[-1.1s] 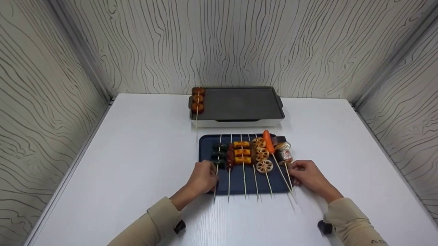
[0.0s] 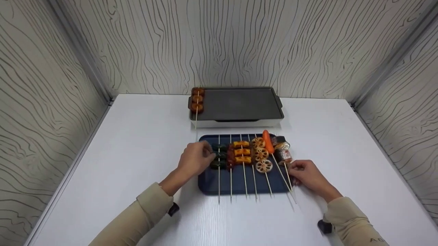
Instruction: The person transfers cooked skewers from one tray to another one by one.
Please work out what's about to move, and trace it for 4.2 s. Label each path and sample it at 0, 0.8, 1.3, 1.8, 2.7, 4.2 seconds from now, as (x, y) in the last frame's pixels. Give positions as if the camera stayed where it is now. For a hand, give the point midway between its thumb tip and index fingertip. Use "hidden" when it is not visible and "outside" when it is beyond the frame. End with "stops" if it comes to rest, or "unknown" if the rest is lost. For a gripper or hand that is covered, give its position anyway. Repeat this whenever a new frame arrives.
skewer of three brown mushrooms: (198, 100) (198, 100) (198, 100) (199, 100) (201, 101) (204, 153)
left hand: (220, 160) (199, 116) (200, 119) (203, 124) (208, 130) (210, 185)

